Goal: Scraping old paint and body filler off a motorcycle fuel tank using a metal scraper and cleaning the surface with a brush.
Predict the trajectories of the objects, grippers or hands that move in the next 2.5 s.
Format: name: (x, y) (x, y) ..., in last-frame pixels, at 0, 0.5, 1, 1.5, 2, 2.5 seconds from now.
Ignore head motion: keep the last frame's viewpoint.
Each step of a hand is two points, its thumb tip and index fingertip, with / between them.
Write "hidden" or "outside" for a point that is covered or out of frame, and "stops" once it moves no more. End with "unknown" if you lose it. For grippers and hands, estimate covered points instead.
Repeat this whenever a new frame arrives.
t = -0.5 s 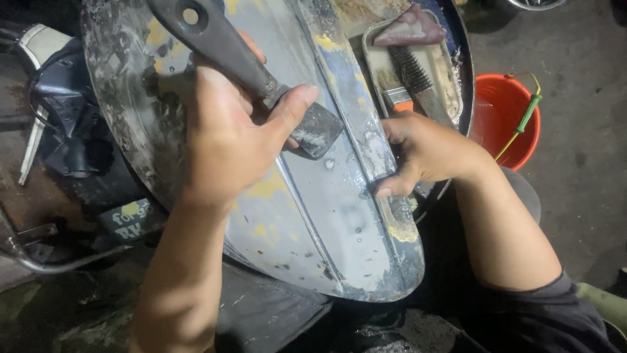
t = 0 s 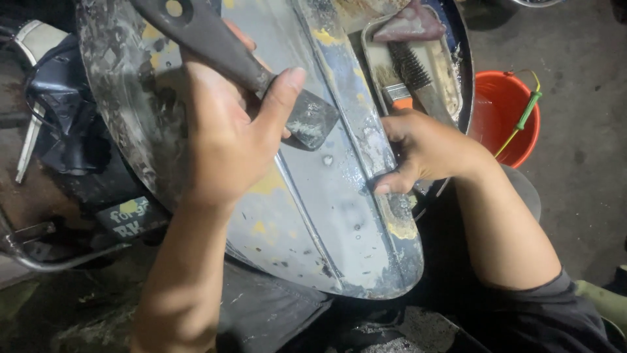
black-handled metal scraper: (235, 61) (234, 70) (239, 67) (229, 62) (251, 73) (235, 65)
left hand: (290, 74)/(251, 49) (305, 84)/(259, 63) (308, 91)/(262, 61) (289, 73)/(246, 45) (306, 92)/(268, 63) (293, 76)/(251, 51)
right hand: (380, 194)/(351, 152) (378, 194)/(347, 153) (378, 194)/(344, 149) (378, 194)/(347, 150) (377, 193)/(361, 163) (377, 192)/(367, 165)

